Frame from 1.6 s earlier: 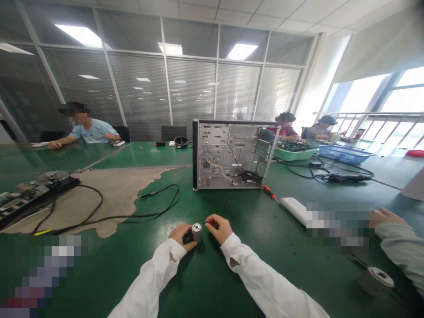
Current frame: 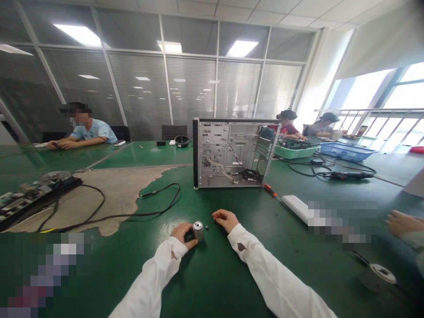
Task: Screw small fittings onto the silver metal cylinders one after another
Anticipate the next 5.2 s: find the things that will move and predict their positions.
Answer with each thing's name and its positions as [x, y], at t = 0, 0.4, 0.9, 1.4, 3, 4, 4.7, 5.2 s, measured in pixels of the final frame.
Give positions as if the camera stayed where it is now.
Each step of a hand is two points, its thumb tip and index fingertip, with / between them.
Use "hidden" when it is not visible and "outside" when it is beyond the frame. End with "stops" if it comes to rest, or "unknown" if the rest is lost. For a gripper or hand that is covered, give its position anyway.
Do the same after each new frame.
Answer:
silver metal cylinder: [198, 231] [197, 230] [198, 230] [217, 241] hidden [375, 280] stops
right hand: [218, 220]/[213, 216] [207, 237]/[202, 216] [198, 239]/[196, 221] [219, 251]/[215, 234] unknown

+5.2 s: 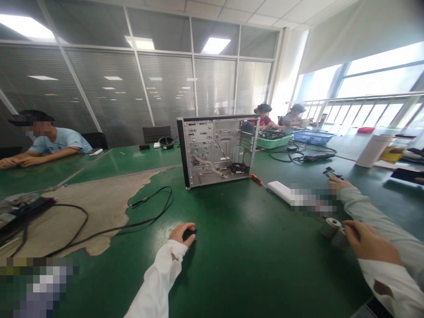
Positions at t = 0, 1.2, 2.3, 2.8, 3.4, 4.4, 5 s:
silver metal cylinder: [342, 238] [345, 240] [211, 224] [195, 225] stops
right hand: [346, 229]/[345, 224] [335, 229]/[340, 219] [214, 228]/[210, 209] [204, 234]/[202, 213] [198, 230]/[194, 220] [198, 219]/[202, 216] [200, 215]/[197, 224]

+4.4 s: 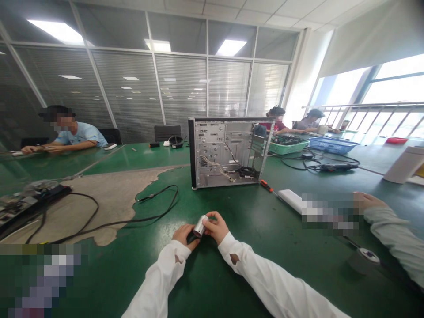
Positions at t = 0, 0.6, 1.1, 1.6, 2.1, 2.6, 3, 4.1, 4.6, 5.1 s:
silver metal cylinder: [201, 226] [202, 225] [209, 217] [211, 215] [207, 216] [204, 219] [202, 225] [198, 230] stops
right hand: [203, 221]/[207, 218] [205, 216]/[201, 225] [211, 214]/[204, 224] [213, 213]/[207, 220] [213, 212]/[209, 215] [210, 214]/[213, 213] [204, 227]/[208, 216] [207, 234]/[200, 223] stops

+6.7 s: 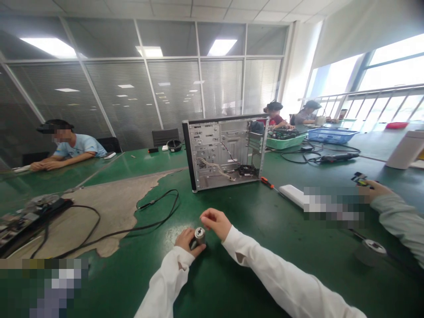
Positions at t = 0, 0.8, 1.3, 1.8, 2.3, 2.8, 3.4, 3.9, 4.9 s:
silver metal cylinder: [199, 236] [200, 237] [200, 236] [200, 236] [200, 236] [200, 236] [216, 247] [370, 282] [379, 263]
right hand: [202, 220]/[203, 221] [212, 218]/[209, 216] [211, 227]/[209, 225] [219, 231]/[208, 223] [220, 230]/[208, 225] [213, 235]/[204, 223] [219, 256]/[210, 238] [356, 286]/[364, 261] [263, 263]/[250, 245]

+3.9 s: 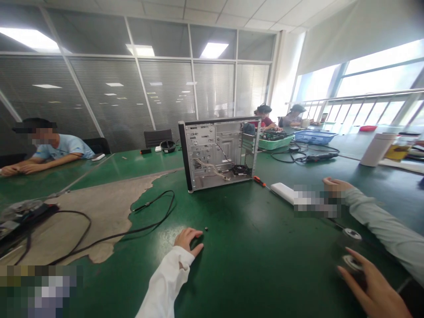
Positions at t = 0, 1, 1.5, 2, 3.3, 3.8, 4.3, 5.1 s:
silver metal cylinder: [351, 267] [356, 246] stops
silver metal cylinder: [348, 239] [348, 239] [348, 239] [348, 239] [348, 239] [348, 239] [301, 237] [231, 233]
right hand: [340, 271]/[346, 248] [260, 256]/[247, 240] [213, 239]/[208, 241] unknown

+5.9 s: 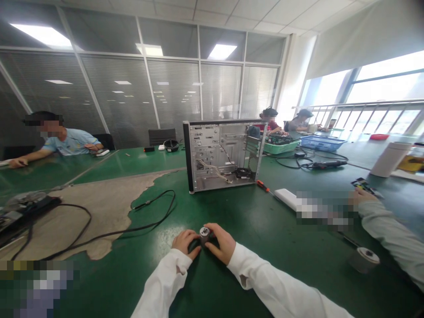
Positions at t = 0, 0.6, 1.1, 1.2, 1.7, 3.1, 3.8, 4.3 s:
left hand: [198, 248]/[200, 238] [199, 248]/[200, 238] [202, 246]/[201, 236] [202, 246]/[201, 234] [202, 247]/[201, 226] [205, 246]/[205, 227] [199, 238]/[194, 232] [194, 233]/[191, 246]
right hand: [210, 246]/[205, 227] [209, 244]/[203, 228] [210, 228]/[212, 222] [211, 226]/[212, 223] [212, 223]/[208, 231] [212, 223]/[210, 227] [210, 230]/[212, 231] [209, 238]/[210, 231]

